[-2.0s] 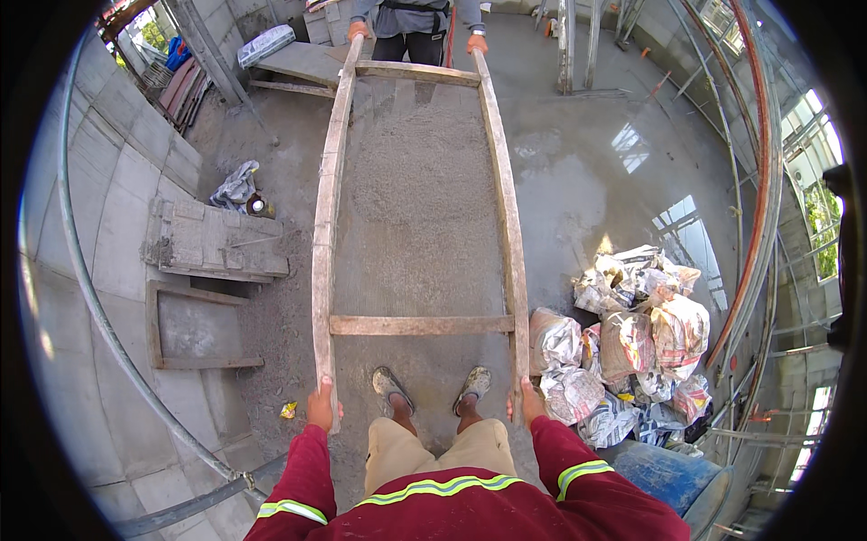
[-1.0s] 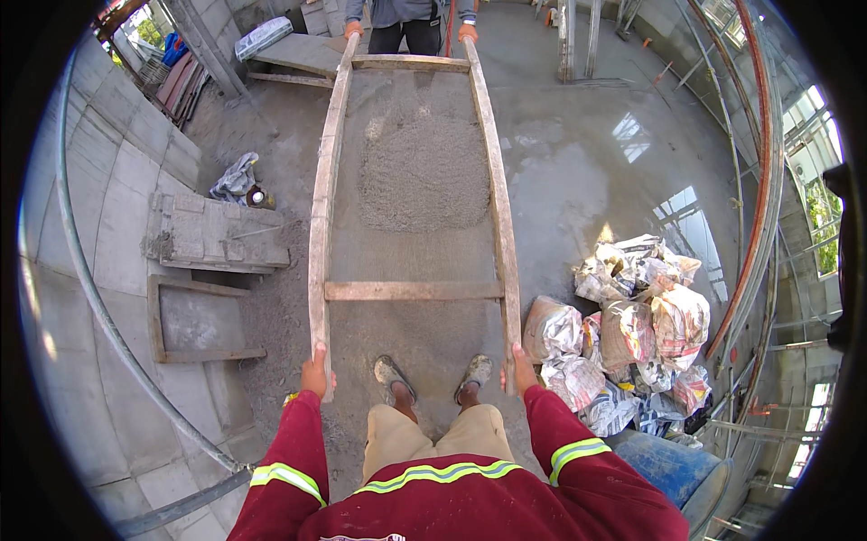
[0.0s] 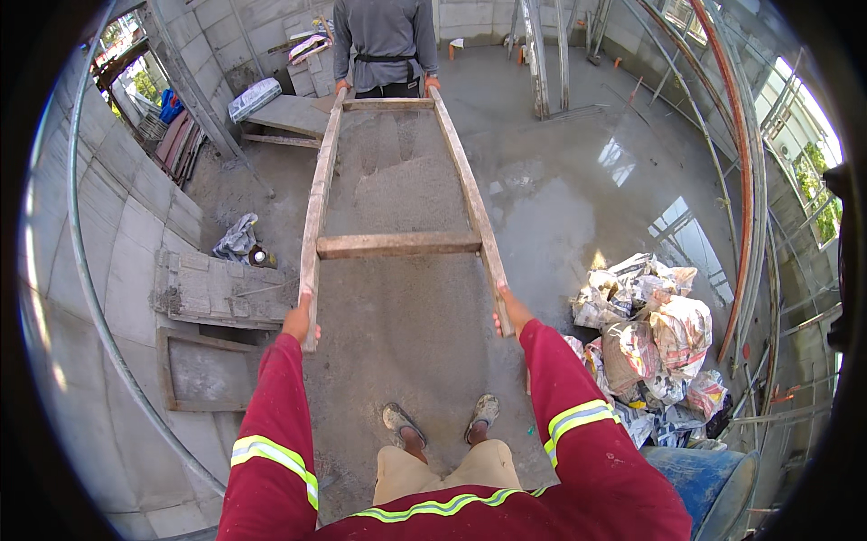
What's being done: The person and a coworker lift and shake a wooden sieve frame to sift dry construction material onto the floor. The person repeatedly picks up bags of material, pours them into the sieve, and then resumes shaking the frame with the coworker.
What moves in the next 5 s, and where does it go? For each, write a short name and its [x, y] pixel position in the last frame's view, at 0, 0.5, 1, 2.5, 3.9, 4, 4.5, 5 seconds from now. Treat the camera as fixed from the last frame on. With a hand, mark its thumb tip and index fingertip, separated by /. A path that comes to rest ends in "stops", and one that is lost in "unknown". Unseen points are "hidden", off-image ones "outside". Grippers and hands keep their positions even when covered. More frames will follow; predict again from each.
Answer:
wooden sieve frame: [394, 168] [407, 232] [397, 171] [394, 158] [406, 230] [401, 216] [401, 217] [394, 164]
left hand: [305, 291]/[311, 311] [332, 418]/[343, 429] [306, 288]/[314, 310] [303, 266]/[309, 291] [331, 410]/[344, 423] [322, 376]/[334, 394] [320, 381]/[330, 396] [306, 278]/[312, 303]
right hand: [501, 282]/[495, 309] [520, 401]/[510, 419] [502, 281]/[496, 309] [505, 259]/[499, 286] [524, 394]/[511, 410] [514, 365]/[501, 387] [511, 370]/[500, 390] [506, 270]/[495, 295]

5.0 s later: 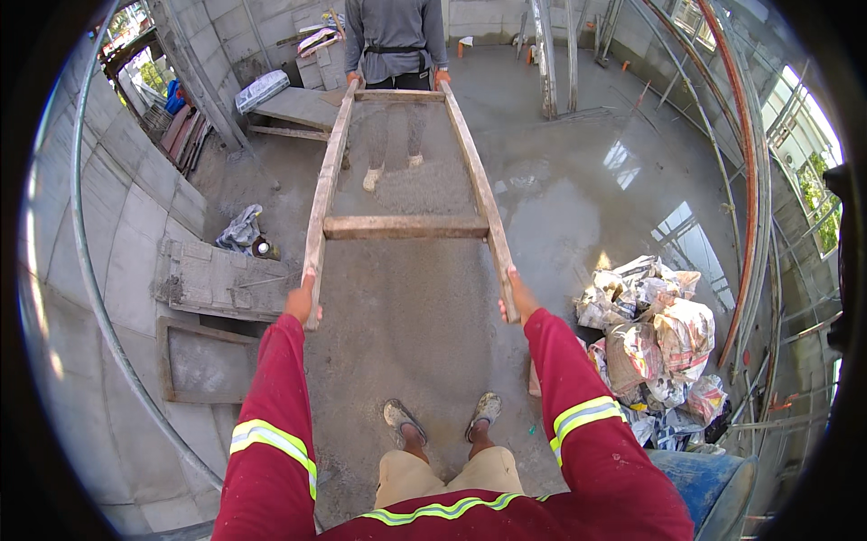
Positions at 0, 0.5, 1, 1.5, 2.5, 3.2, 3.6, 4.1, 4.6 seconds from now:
wooden sieve frame: [402, 156] [405, 222] [402, 153] [406, 206] [400, 161] [409, 192] [399, 184] [395, 169] [410, 219]
left hand: [309, 269]/[314, 294] [336, 414]/[345, 425] [315, 265]/[315, 292] [329, 372]/[330, 386] [311, 282]/[313, 308] [332, 348]/[337, 365] [327, 336]/[329, 358] [315, 305]/[316, 326] [335, 408]/[341, 418]
right hand: [512, 265]/[500, 291] [528, 394]/[515, 413] [508, 266]/[502, 292] [512, 364]/[502, 382] [507, 278]/[498, 300] [520, 341]/[508, 362] [517, 324]/[506, 347] [509, 295]/[499, 317] [528, 391]/[514, 408]

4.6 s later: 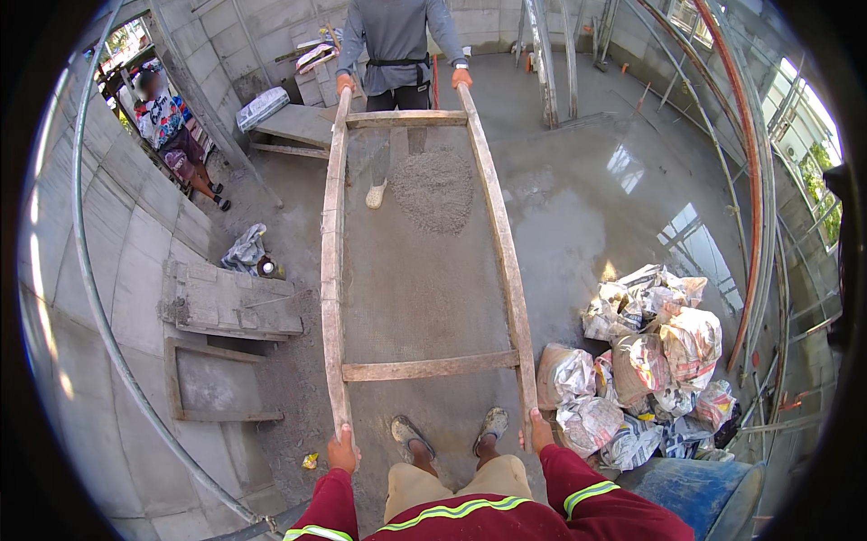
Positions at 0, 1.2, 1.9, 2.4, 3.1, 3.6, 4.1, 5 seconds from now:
wooden sieve frame: [416, 238] [406, 189] [431, 250] [442, 227] [466, 223] [465, 206] [454, 217] [447, 251]
left hand: [345, 425]/[351, 434] [316, 326]/[316, 343] [361, 420]/[364, 437] [362, 388]/[360, 408] [396, 399]/[394, 414] [392, 370]/[387, 390] [385, 395]/[388, 408] [381, 448]/[388, 455]
right hand: [536, 406]/[522, 422] [518, 314]/[509, 332] [546, 402]/[536, 417] [552, 370]/[541, 386] [586, 368]/[574, 390] [580, 343]/[570, 367] [576, 359]/[565, 381] [570, 411]/[558, 430]

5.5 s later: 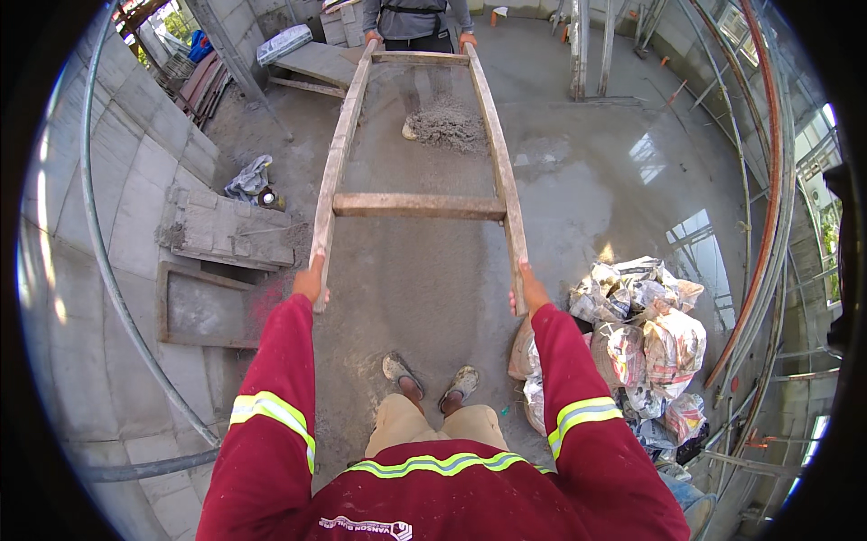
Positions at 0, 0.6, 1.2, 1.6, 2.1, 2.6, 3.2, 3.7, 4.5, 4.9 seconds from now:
wooden sieve frame: [420, 124] [429, 107] [436, 163] [418, 138] [460, 165] [442, 150] [457, 161] [407, 172] [438, 214] [417, 233]
left hand: [320, 252]/[322, 278] [326, 217]/[328, 248] [338, 322]/[340, 340] [313, 272]/[315, 297] [359, 327]/[362, 344] [394, 325]/[390, 340] [380, 328]/[377, 339] [328, 351]/[329, 356] [379, 363]/[374, 359] [377, 399]/[370, 397]
right hand: [524, 258]/[513, 285] [531, 226]/[520, 255] [529, 333]/[515, 353] [515, 286]/[501, 311] [552, 340]/[538, 358] [580, 290]/[568, 316] [567, 322]/[552, 344] [521, 345]/[514, 362] [494, 367]/[505, 361] [449, 355]/[459, 348]

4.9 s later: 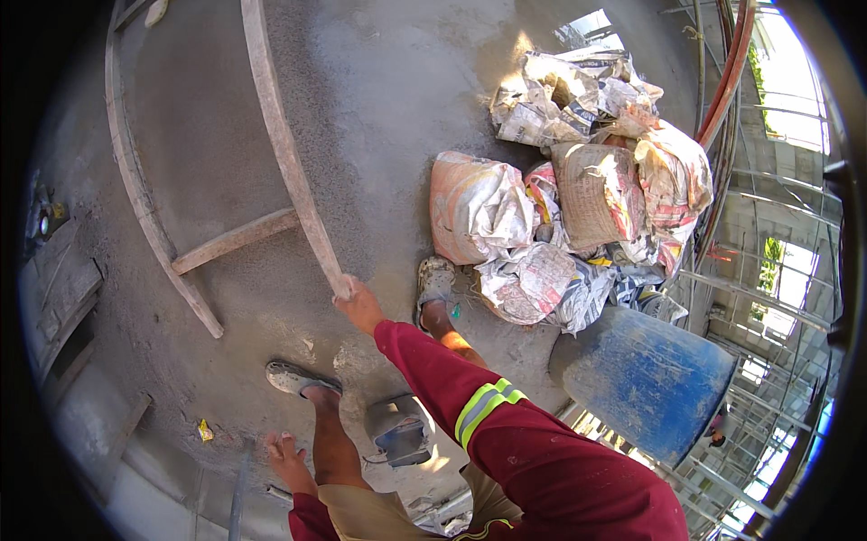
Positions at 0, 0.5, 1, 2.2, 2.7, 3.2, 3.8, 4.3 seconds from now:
small dusty sack with faded red print: [526, 283] [526, 283] [526, 283] [526, 283] [526, 283] [528, 277] [539, 290] [553, 282]
left hand: [284, 439]/[277, 432] [406, 369]/[405, 368] [404, 374]/[406, 389] [306, 423]/[303, 423] [461, 346]/[448, 349] [480, 286]/[472, 289] [525, 349]/[517, 347] [465, 391]/[454, 397]
right hand: [334, 298]/[342, 275] [495, 291]/[493, 290] [488, 349]/[483, 351] [550, 447]/[542, 445] [507, 405]/[498, 405] [510, 395]/[500, 397] [523, 324]/[499, 315] [553, 368]/[545, 365]

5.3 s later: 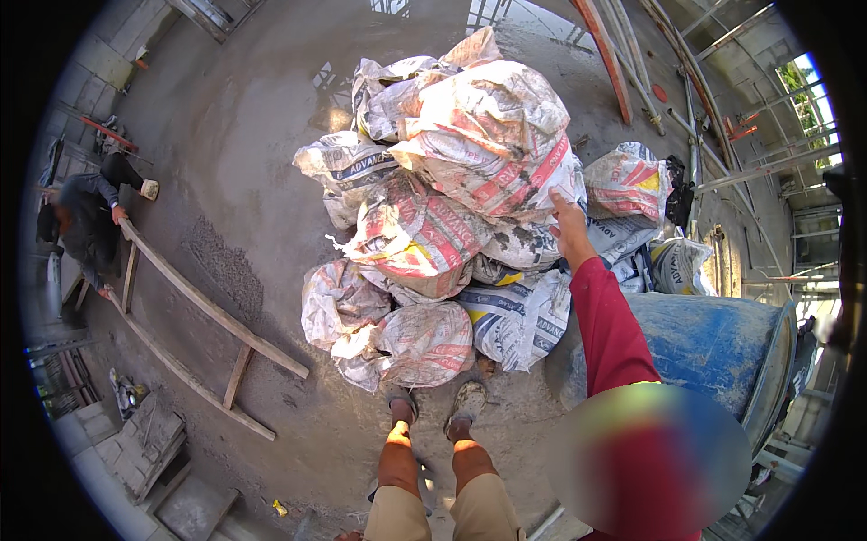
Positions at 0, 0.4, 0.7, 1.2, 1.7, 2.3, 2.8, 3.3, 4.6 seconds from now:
crumpled empty white and red sack: [488, 122] [485, 125] [493, 122] [603, 145] [600, 265] stops
filled white sack with red Advance lettering: [515, 187] [515, 187] [515, 187] [515, 187] [515, 187] [497, 145] [496, 144] [494, 158] [534, 328]
left hand: [361, 534]/[358, 530] [365, 522]/[362, 516] [353, 508]/[359, 509] [330, 486]/[332, 488] [389, 208]/[383, 192] [406, 194]/[395, 197] [463, 224]/[458, 239] [337, 515]/[344, 522] outside
right hand: [553, 192]/[559, 200] [556, 197]/[572, 187] [500, 155]/[503, 137] [690, 174]/[694, 178] [479, 449]/[483, 443] [505, 336]/[485, 341] [483, 145]/[445, 165] [497, 227]/[498, 237] [572, 363]/[572, 367]

